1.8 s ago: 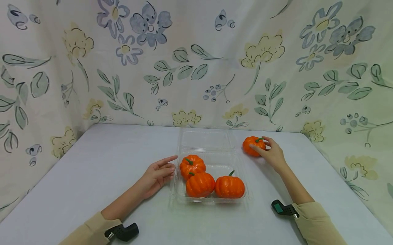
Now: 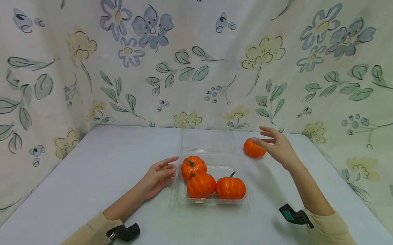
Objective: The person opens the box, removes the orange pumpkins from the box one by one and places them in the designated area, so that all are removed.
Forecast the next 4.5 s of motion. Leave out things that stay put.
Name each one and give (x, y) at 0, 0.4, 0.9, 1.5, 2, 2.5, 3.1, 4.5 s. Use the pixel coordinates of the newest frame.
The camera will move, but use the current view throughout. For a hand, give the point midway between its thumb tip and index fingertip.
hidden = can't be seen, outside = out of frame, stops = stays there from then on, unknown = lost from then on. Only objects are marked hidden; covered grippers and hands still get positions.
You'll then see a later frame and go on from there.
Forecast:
right hand: (257, 134) (251, 137) (241, 150) (236, 166) (233, 174) (233, 176) (232, 174) (237, 167)

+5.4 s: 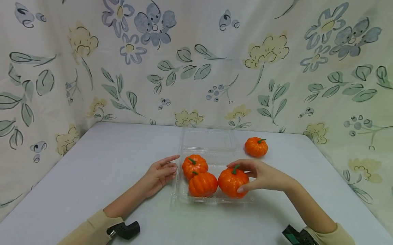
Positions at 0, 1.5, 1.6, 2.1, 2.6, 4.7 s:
orange pumpkin with green stem: (233, 183) (241, 170) (241, 169) (248, 163) (255, 157) (289, 139)
right hand: (234, 179) (241, 168) (242, 167) (248, 162) (256, 157) (291, 137)

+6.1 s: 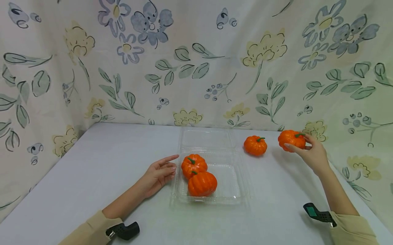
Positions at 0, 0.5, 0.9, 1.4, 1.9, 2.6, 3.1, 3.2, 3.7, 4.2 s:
orange pumpkin with green stem: (292, 141) (292, 145) (289, 148) (286, 151) stops
right hand: (297, 138) (297, 143) (294, 145) (292, 148) (291, 148) (291, 146) (295, 141) (295, 140) (295, 135) (288, 131)

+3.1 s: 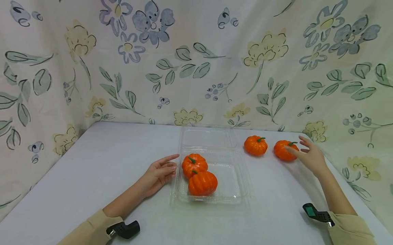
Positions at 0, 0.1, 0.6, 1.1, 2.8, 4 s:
right hand: (295, 141) (296, 140) (296, 135) (288, 131) (255, 140) (226, 159)

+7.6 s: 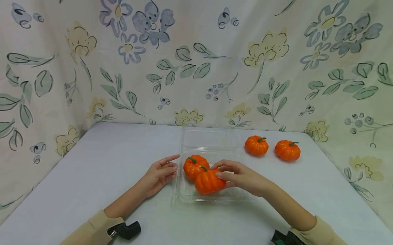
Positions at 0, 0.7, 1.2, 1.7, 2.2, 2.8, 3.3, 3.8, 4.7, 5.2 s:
orange pumpkin with green stem: (210, 182) (213, 184) (214, 186) (214, 185) (218, 184) (221, 184) (225, 184) (230, 179) (245, 163) (249, 160)
right hand: (214, 174) (219, 177) (218, 179) (217, 179) (219, 180) (223, 181) (226, 181) (232, 177) (247, 163) (251, 159)

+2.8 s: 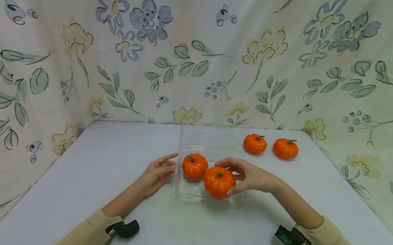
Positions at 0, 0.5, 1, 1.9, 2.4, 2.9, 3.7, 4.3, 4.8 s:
orange pumpkin with green stem: (220, 182) (224, 183) (229, 177) (243, 162) (247, 158) (254, 156) (261, 157) stops
right hand: (221, 180) (225, 180) (230, 175) (245, 161) (249, 157) (257, 155) (264, 155) stops

